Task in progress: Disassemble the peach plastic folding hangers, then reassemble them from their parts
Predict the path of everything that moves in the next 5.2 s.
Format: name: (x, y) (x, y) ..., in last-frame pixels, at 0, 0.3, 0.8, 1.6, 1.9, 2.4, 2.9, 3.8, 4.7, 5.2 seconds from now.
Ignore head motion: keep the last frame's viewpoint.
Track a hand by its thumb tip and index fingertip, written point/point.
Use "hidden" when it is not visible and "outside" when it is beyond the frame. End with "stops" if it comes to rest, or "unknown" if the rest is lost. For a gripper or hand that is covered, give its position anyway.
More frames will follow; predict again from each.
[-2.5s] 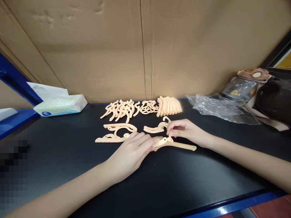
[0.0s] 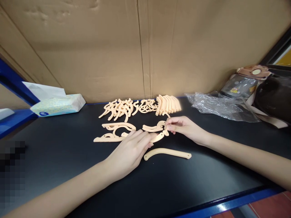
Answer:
peach hanger hook: (168, 119) (168, 119) (167, 119) (167, 119) (167, 119) (167, 119) (170, 118) (173, 120) (151, 119) (148, 120)
peach curved hanger arm: (156, 139) (157, 138) (157, 139) (157, 139) (157, 140) (157, 140) (157, 140) (157, 140) (144, 140) (133, 154)
peach curved hanger arm: (168, 151) (168, 151) (168, 151) (168, 151) (168, 151) (168, 151) (168, 151) (168, 151) (166, 153) (158, 150)
left hand: (149, 143)/(156, 140) (149, 143)/(156, 139) (149, 143)/(157, 139) (145, 143)/(157, 137) (147, 143)/(158, 138) (148, 143)/(159, 138) (148, 143)/(157, 138) (149, 142)/(157, 137) (153, 140)/(149, 140) (149, 136)/(146, 143)
right hand: (165, 127)/(167, 132) (166, 128)/(167, 133) (165, 130)/(167, 134) (165, 130)/(168, 134) (165, 130)/(168, 134) (164, 131)/(166, 134) (165, 131)/(166, 136) (165, 133)/(167, 139) (163, 163)/(160, 151) (163, 149)/(161, 149)

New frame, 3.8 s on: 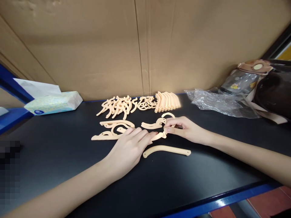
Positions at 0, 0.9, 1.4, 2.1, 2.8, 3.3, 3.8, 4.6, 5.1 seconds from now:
peach hanger hook: (172, 117) (149, 116) (147, 117) (146, 119) (152, 123) (153, 123) (152, 124) (157, 126) (158, 126)
peach curved hanger arm: (156, 137) (142, 138) (131, 153) (130, 152) (132, 156) (132, 157) (131, 160) (135, 160) (142, 157)
peach curved hanger arm: (167, 148) (165, 151) (157, 147) (161, 142) (160, 142) (161, 143) (161, 145) (161, 152) (162, 151)
left hand: (147, 140)/(156, 134) (151, 137)/(147, 138) (148, 134)/(144, 140) (147, 134)/(147, 137) (151, 136)/(154, 141) (152, 139)/(155, 142) (155, 143)/(152, 148) (156, 146)/(150, 153) (155, 145)/(151, 154)
right hand: (164, 130)/(166, 137) (162, 161)/(158, 149) (162, 147)/(160, 147) (164, 139)/(161, 140) (159, 147)/(166, 143) (159, 146)/(169, 143) (159, 149)/(170, 146) (159, 157)/(171, 151) (160, 156)/(171, 151)

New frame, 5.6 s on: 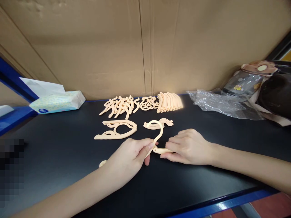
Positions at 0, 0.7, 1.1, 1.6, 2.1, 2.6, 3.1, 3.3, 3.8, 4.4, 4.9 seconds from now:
peach hanger hook: (161, 127) (162, 128) (163, 130) (163, 129) (162, 128) (158, 132) (160, 129) (161, 132) (165, 137) (168, 136) (169, 133)
peach curved hanger arm: (146, 155) (131, 157) (132, 156) (132, 155) (134, 155) (146, 160) (150, 157) (157, 161) (164, 151) (166, 149) (168, 150)
peach curved hanger arm: (165, 151) (168, 150) (169, 145) (168, 138) (166, 134) (164, 134) (165, 129) (164, 130) (165, 132) (168, 132) (172, 129)
left hand: (155, 143)/(147, 163) (157, 149)/(148, 161) (160, 154)/(143, 158) (160, 153)/(147, 158) (160, 155)/(147, 159) (163, 166)/(148, 164) (157, 163)/(146, 160) (158, 165)/(148, 160) (153, 153)/(156, 149) (154, 154)/(160, 151) (148, 138)/(153, 133)
right hand: (163, 155)/(173, 151) (164, 156)/(175, 152) (166, 150)/(170, 145) (167, 148)/(168, 139) (167, 148)/(166, 138) (167, 146)/(163, 141) (169, 138)/(169, 138) (173, 137)/(170, 140) (176, 133)/(173, 136) (176, 134)/(176, 136) (170, 150)/(176, 153)

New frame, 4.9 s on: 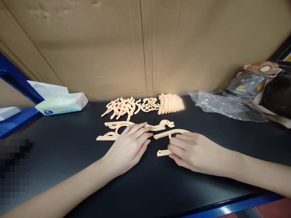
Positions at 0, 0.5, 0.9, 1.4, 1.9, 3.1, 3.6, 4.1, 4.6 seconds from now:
peach hanger hook: (170, 136) (175, 128) (174, 122) (177, 118) (175, 121) (175, 120) (173, 121) (172, 121) (173, 127)
peach curved hanger arm: (169, 152) (170, 144) (174, 134) (174, 133) (175, 136) (175, 134) (173, 137) (171, 139) (172, 145)
peach curved hanger arm: (173, 131) (178, 123) (179, 118) (182, 113) (181, 116) (181, 114) (179, 115) (177, 116) (177, 119)
peach notched hanger extension: (157, 128) (154, 134) (154, 138) (155, 143) (161, 154) (160, 181) (154, 162) (152, 150) (149, 145)
left hand: (149, 140)/(154, 135) (149, 140)/(152, 134) (148, 140)/(147, 142) (145, 146)/(148, 148) (144, 149)/(155, 151) (162, 183)/(162, 183) (149, 164)/(148, 170) (153, 152)/(152, 156) (154, 148)/(145, 155)
right hand: (171, 153)/(177, 155) (175, 146)/(178, 148) (175, 135)/(176, 137) (174, 136)/(173, 136) (174, 137)/(172, 137) (171, 138)/(173, 135) (171, 141)/(174, 140) (170, 143)/(168, 141) (171, 148)/(169, 145)

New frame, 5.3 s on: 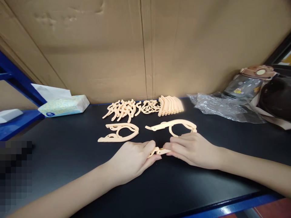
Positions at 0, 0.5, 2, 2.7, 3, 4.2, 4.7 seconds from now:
peach hanger hook: (170, 129) (170, 130) (167, 131) (166, 135) (166, 136) (165, 135) (164, 133)
peach curved hanger arm: (169, 151) (168, 152) (168, 150) (168, 154) (168, 155) (167, 157) (168, 157)
peach curved hanger arm: (175, 122) (175, 123) (171, 125) (170, 130) (170, 130) (169, 129) (169, 127)
peach notched hanger extension: (152, 153) (152, 156) (153, 153) (154, 157) (154, 158) hidden (157, 160)
left hand: (159, 156)/(149, 159) (160, 158)/(149, 160) (158, 155)/(146, 157) (158, 158)/(146, 158) (159, 161)/(147, 159) (158, 164)/(148, 162) (158, 163)/(153, 168)
right hand: (169, 153)/(166, 149) (169, 154)/(162, 146) (168, 154)/(160, 150) (168, 157)/(161, 155) (168, 159)/(161, 154) (168, 162)/(161, 154) (168, 162)/(165, 156)

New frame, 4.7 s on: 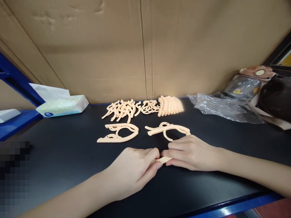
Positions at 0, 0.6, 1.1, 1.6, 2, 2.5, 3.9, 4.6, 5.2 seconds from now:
peach curved hanger arm: (169, 158) (167, 155) (172, 156) (175, 163) (174, 162) (174, 159) (172, 162) stops
peach curved hanger arm: (169, 127) (167, 129) (167, 129) (166, 133) (167, 133) (167, 133) (171, 128) stops
peach notched hanger extension: (157, 161) (152, 160) (148, 169) (149, 174) (147, 165) (149, 157) (156, 146) (164, 151) (165, 151)
left hand: (158, 164)/(153, 169) (157, 159)/(152, 167) (154, 167)/(150, 169) (156, 174)/(154, 172) (157, 174)/(159, 163) (149, 157)/(156, 157) (149, 156)/(162, 152) (156, 166)/(165, 163) (157, 166)/(159, 163)
right hand: (168, 162)/(166, 156) (171, 156)/(168, 151) (172, 138)/(167, 136) (170, 139)/(168, 140) (171, 137)/(168, 138) (172, 136)/(170, 138) (176, 131)/(174, 129) (175, 131)/(178, 130) (174, 132)/(177, 131)

